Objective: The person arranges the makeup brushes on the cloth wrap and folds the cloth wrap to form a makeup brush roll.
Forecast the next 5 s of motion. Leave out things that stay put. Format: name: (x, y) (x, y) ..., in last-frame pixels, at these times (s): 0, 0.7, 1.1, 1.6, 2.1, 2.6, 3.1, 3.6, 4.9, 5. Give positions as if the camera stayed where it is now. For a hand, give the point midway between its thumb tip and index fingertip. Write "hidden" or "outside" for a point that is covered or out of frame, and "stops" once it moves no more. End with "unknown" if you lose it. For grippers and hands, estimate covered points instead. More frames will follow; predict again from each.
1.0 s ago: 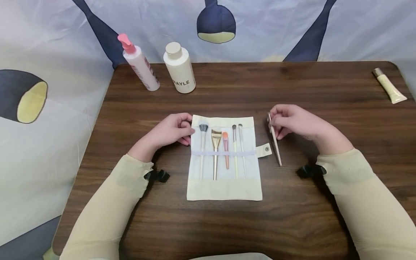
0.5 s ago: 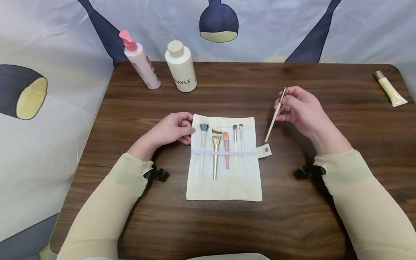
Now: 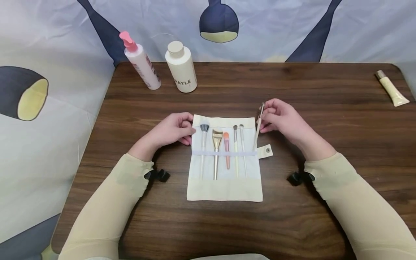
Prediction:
cream cloth brush wrap: (225, 158) (223, 159) (223, 160) (222, 160) (231, 161) (247, 156) (244, 146) (247, 147) (245, 136) (245, 136)
thin beige makeup brush with dark tip: (258, 129) (251, 150) (251, 154) (249, 157) (255, 152) (257, 131) (242, 116) (242, 120) stops
left hand: (191, 128) (191, 128) (191, 128) (193, 126) (192, 125) (192, 143) (193, 148) (199, 166) (227, 153) (234, 164)
right hand: (257, 112) (249, 134) (249, 141) (257, 158) (265, 151) (262, 123) (253, 117) (267, 158) (273, 142) (273, 141)

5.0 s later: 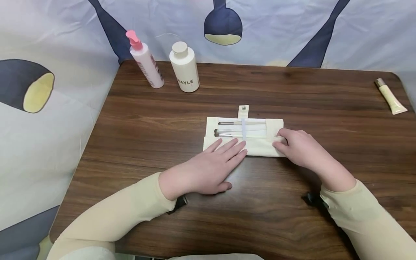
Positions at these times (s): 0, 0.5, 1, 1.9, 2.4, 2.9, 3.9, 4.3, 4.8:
left hand: (233, 164) (234, 164) (233, 162) (224, 149) (216, 135) (211, 124) (227, 146) (226, 146) unknown
right hand: (272, 143) (271, 138) (260, 151) (261, 151) (265, 139) (267, 128) (269, 126) (246, 115) (238, 119)

